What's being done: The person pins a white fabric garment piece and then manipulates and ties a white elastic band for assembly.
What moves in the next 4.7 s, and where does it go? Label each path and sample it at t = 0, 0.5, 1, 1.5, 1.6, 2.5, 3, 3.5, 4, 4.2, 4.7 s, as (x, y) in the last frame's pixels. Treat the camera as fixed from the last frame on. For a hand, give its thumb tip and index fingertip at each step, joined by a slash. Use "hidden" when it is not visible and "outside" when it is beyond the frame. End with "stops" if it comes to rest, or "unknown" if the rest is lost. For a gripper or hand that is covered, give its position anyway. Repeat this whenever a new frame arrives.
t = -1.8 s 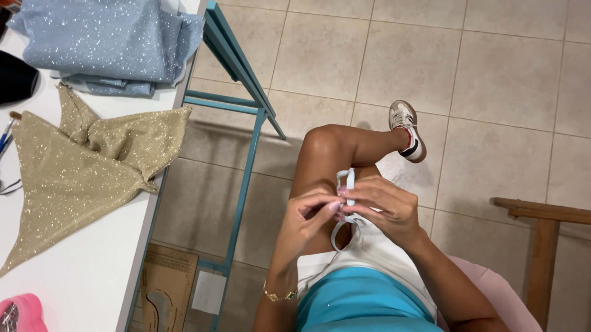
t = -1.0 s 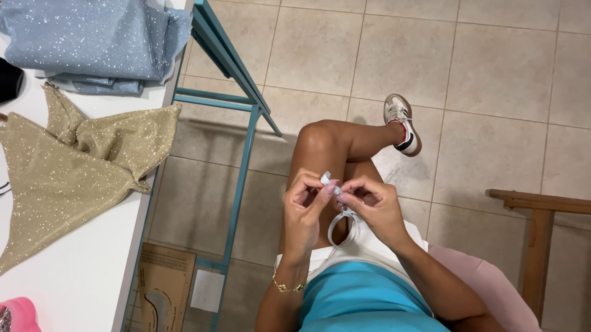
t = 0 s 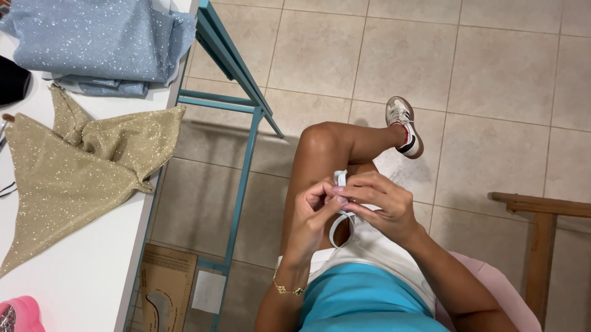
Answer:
white elastic band: (341, 196) (347, 193) (346, 192) (330, 190) (329, 189) (338, 182) (340, 194) (327, 196) (324, 191) (318, 192) (341, 202)
left hand: (344, 198)/(337, 206) (343, 183)/(349, 185) (350, 188)/(342, 196) (312, 175)/(309, 187) (296, 172)/(295, 182) (338, 196)/(337, 199) (341, 185)/(338, 196) (315, 178)/(314, 193) (303, 177)/(304, 192) (291, 176)/(293, 191) (346, 201)/(336, 213)
right hand: (339, 202)/(338, 190) (340, 206)/(339, 202) (345, 197)/(354, 185) (346, 209)/(347, 202) (352, 211)/(352, 203) (339, 195)/(337, 189) (338, 204)/(345, 197) (335, 215)/(336, 214) (352, 213)/(352, 202) (354, 216)/(356, 207) (339, 221)/(342, 193)

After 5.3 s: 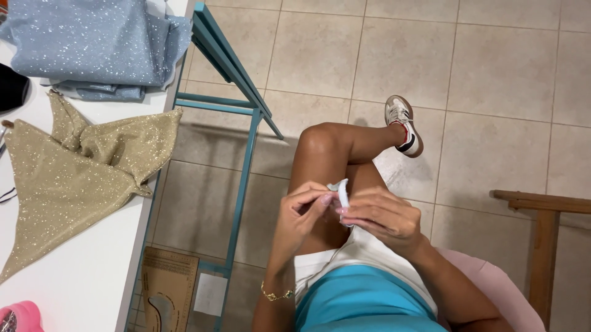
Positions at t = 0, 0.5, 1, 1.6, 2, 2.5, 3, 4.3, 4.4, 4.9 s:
white elastic band: (343, 196) (342, 198) (353, 198) (336, 200) (332, 190) (319, 184) (316, 184) (329, 188) (330, 186) (349, 185)
left hand: (334, 197)/(340, 202) (342, 204)/(340, 210) (326, 202)/(333, 204) (338, 200)/(336, 202) (332, 185)/(331, 184) (307, 178)/(315, 171) (315, 175)/(325, 164) (334, 181)/(345, 189) (337, 185)/(347, 194) (330, 196)/(347, 193)
right hand: (338, 218)/(340, 212) (335, 218)/(339, 206) (340, 216)/(337, 199) (338, 216)/(331, 216) (338, 205)/(343, 195) (341, 205)/(341, 199) (338, 202)/(341, 193) (331, 202)/(343, 181) (329, 201)/(336, 182) (340, 203)/(340, 194)

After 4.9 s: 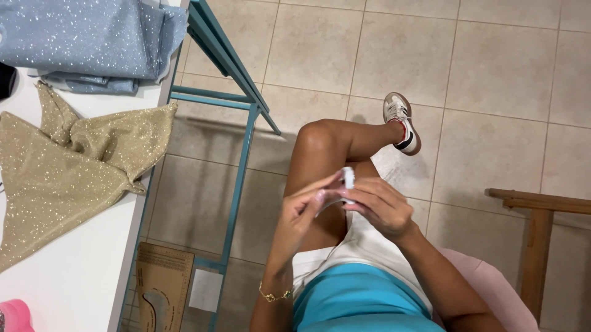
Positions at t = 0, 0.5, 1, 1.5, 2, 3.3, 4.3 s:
white elastic band: (349, 184) (339, 186) (346, 187) (338, 188) (323, 187) (319, 188) (333, 186)
left hand: (329, 196)/(347, 192) (341, 194)/(341, 196) (334, 194)/(345, 193) (345, 189)/(345, 190) (306, 172)/(308, 170) (294, 170)/(305, 165) (333, 225)/(331, 224)
right hand: (339, 203)/(339, 193) (335, 205)/(340, 194) (341, 202)/(343, 193) (341, 196)/(348, 185) (337, 205)/(338, 206) (342, 210)/(342, 208) (330, 185)/(309, 171)

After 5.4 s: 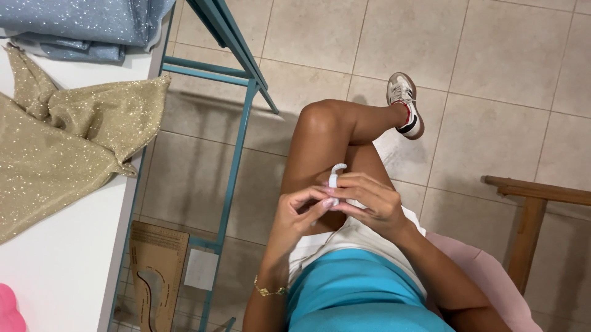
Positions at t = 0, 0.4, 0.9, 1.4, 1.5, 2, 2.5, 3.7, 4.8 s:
white elastic band: (333, 183) (336, 189) (338, 192) (345, 190) (350, 188) (344, 190) (343, 195) (341, 194) (289, 172)
left hand: (329, 197)/(331, 201) (336, 188)/(338, 189) (339, 196)/(336, 202) (343, 200)/(341, 199) (339, 198)/(340, 197) (344, 192)/(347, 191) (344, 196)/(344, 201) (346, 198)/(342, 199) (250, 154)/(256, 154)
right hand: (330, 203)/(329, 192) (332, 208)/(334, 204) (334, 209)/(338, 191) (338, 207)/(341, 192) (340, 205)/(344, 194) (339, 212)/(343, 206) (344, 214)/(368, 209) (342, 209)/(365, 203) (340, 205)/(337, 203)

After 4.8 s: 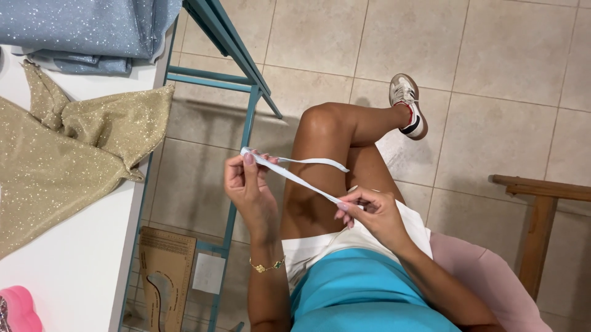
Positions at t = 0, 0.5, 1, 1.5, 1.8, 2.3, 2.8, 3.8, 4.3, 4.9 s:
white elastic band: (288, 173) (317, 167) (318, 176) (353, 155) (343, 169) (330, 177) (331, 177) (350, 175) (343, 179) (329, 179)
left hand: (250, 156)/(256, 157) (324, 174)/(328, 166) (310, 166)/(314, 163) (343, 207)/(341, 195) (336, 185)/(345, 170) (338, 177)/(336, 177) (329, 180)/(333, 186) (333, 181)/(339, 183) (348, 183)/(344, 189) (320, 167)/(320, 172)
right hand: (339, 204)/(337, 202) (333, 193)/(328, 196) (339, 202)/(331, 212) (348, 169)/(329, 171) (342, 186)/(331, 201) (336, 195)/(346, 181) (325, 196)/(325, 185) (342, 196)/(344, 189) (340, 201)/(346, 196) (336, 198)/(336, 196)

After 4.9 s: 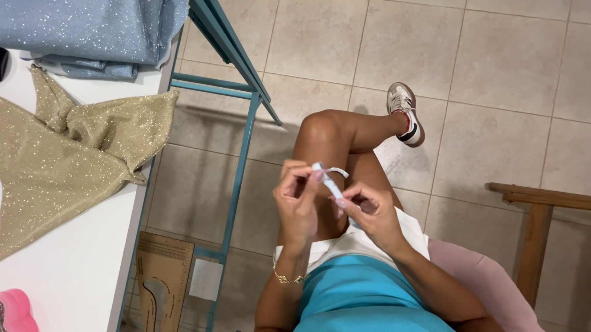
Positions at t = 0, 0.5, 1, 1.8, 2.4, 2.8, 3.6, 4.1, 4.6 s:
white elastic band: (330, 183) (330, 177) (316, 178) (315, 180) (327, 180) (329, 182) (340, 166) (328, 186) (335, 187)
left hand: (322, 170)/(321, 175) (336, 179)/(342, 179) (301, 164)/(308, 157) (304, 164)/(311, 161) (343, 180)/(341, 178) (330, 178)/(331, 175) (339, 202)/(335, 190) (332, 186)/(328, 191) (337, 194)/(331, 204)
right hand: (337, 201)/(336, 200) (338, 193)/(336, 189) (337, 202)/(338, 195) (338, 201)/(341, 196) (342, 194)/(348, 188) (357, 183)/(347, 186) (329, 177)/(308, 174) (332, 203)/(334, 182) (332, 206)/(332, 190)

